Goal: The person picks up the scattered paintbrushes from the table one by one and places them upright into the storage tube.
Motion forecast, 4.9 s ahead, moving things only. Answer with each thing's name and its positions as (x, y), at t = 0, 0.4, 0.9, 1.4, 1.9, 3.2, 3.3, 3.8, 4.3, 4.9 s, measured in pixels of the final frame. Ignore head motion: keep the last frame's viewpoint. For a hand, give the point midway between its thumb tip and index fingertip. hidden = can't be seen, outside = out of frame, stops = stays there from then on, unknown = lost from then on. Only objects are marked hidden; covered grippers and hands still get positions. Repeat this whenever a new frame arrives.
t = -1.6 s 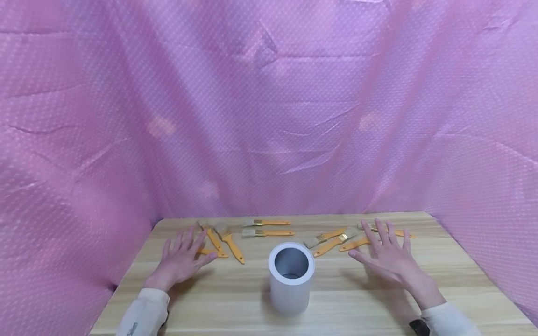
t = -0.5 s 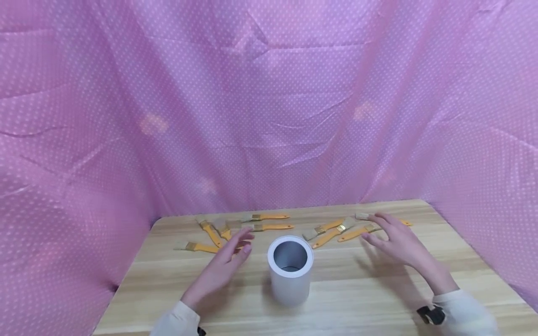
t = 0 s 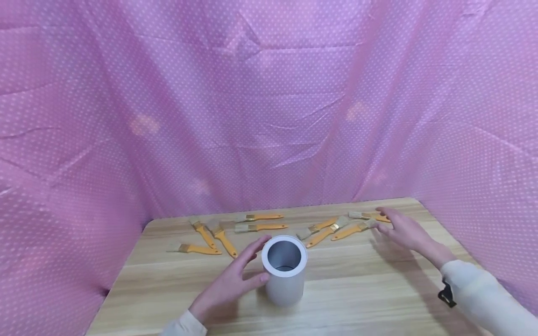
white cylindrical storage tube: (284, 271) (285, 269) (266, 261) (257, 254) (257, 256) (259, 258) stops
orange-handled paintbrush: (374, 217) (374, 217) (373, 216) (361, 200) (321, 189) (256, 238) stops
left hand: (263, 255) (270, 252) (251, 245) (242, 238) stops
right hand: (371, 216) (376, 215) (374, 220) (363, 208) (318, 200) (257, 224) (265, 221) (327, 218) (353, 229) (361, 233)

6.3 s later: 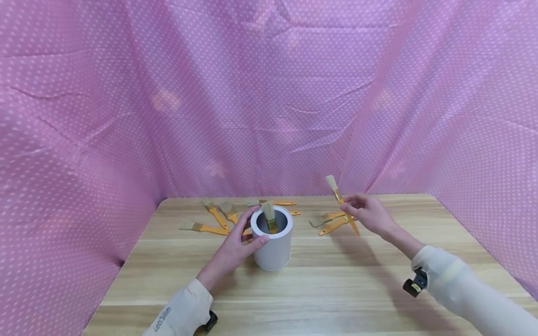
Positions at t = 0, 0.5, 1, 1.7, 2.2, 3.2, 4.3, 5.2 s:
orange-handled paintbrush: (344, 205) (314, 189) (275, 193) (277, 231) stops
orange-handled paintbrush: (338, 223) (338, 223) (338, 223) (338, 223) (338, 223) (336, 230) (363, 238) (319, 192)
right hand: (337, 205) (309, 193) (271, 200) (270, 204) (317, 201) (338, 228) (357, 237) (313, 198)

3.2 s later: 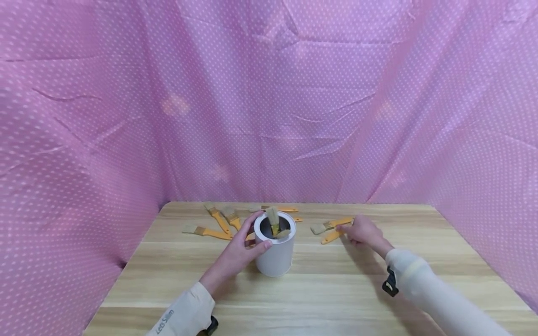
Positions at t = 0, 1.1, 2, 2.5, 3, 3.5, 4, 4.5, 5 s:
orange-handled paintbrush: (338, 234) (364, 243) (323, 196) (294, 191) (285, 205) (278, 219) stops
right hand: (339, 234) (358, 243) (316, 203) (290, 199) (281, 212) (291, 214) (318, 210) (332, 221) (337, 226)

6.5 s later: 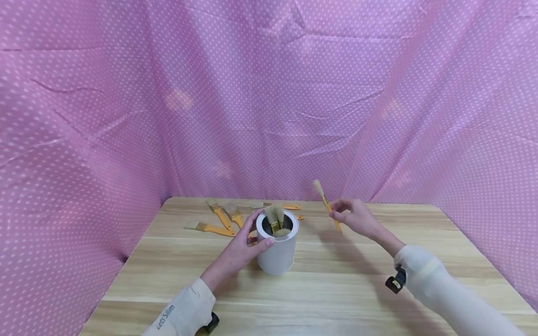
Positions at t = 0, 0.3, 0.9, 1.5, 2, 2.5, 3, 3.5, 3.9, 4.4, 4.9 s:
white cylindrical storage tube: (277, 243) (276, 242) (277, 244) (277, 245) (277, 243) (277, 244) (278, 245) (295, 244) (303, 244) stops
orange-handled paintbrush: (328, 206) (323, 191) (302, 192) (283, 217) (283, 217) (283, 217) hidden hidden hidden hidden hidden
orange-handled paintbrush: (238, 218) (238, 218) (238, 218) (238, 218) (238, 218) (238, 218) (238, 218) (238, 218) (248, 226) (246, 223) (238, 226)
left hand: (263, 222) (263, 223) (264, 223) (264, 224) (263, 223) (262, 224) (244, 223) (235, 225) (240, 223) (238, 228) (231, 229)
right hand: (325, 213) (316, 198) (294, 200) (289, 207) (295, 201) (285, 220) (284, 226) (301, 226) (308, 227) stops

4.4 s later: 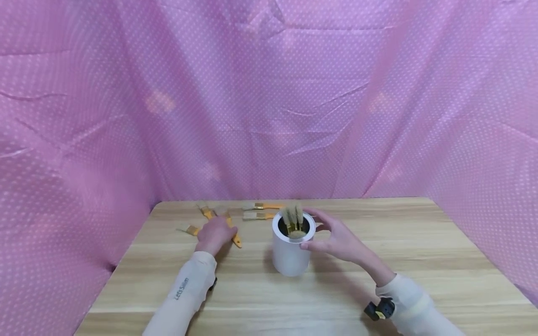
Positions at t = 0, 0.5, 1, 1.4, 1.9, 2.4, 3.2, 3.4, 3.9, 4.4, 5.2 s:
orange-handled paintbrush: (231, 228) (224, 231) (226, 226) (236, 217) (253, 197) (270, 189) (279, 200) (286, 206) (289, 218) stops
left hand: (227, 231) (220, 233) (222, 229) (233, 221) (249, 207) (269, 201) (277, 212) (277, 211) (270, 209) (221, 217) (204, 235)

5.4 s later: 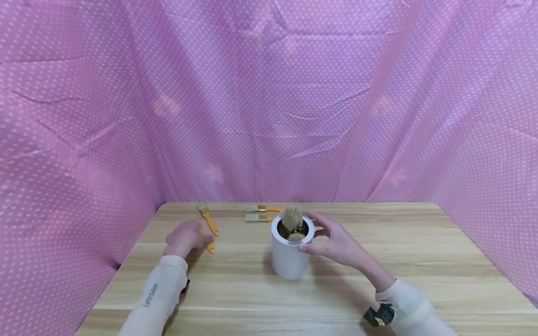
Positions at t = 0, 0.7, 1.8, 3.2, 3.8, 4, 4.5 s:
orange-handled paintbrush: (203, 238) (196, 233) (227, 204) (277, 229) stops
left hand: (203, 239) (191, 241) (221, 218) (270, 212) (241, 205) (225, 209) (214, 227)

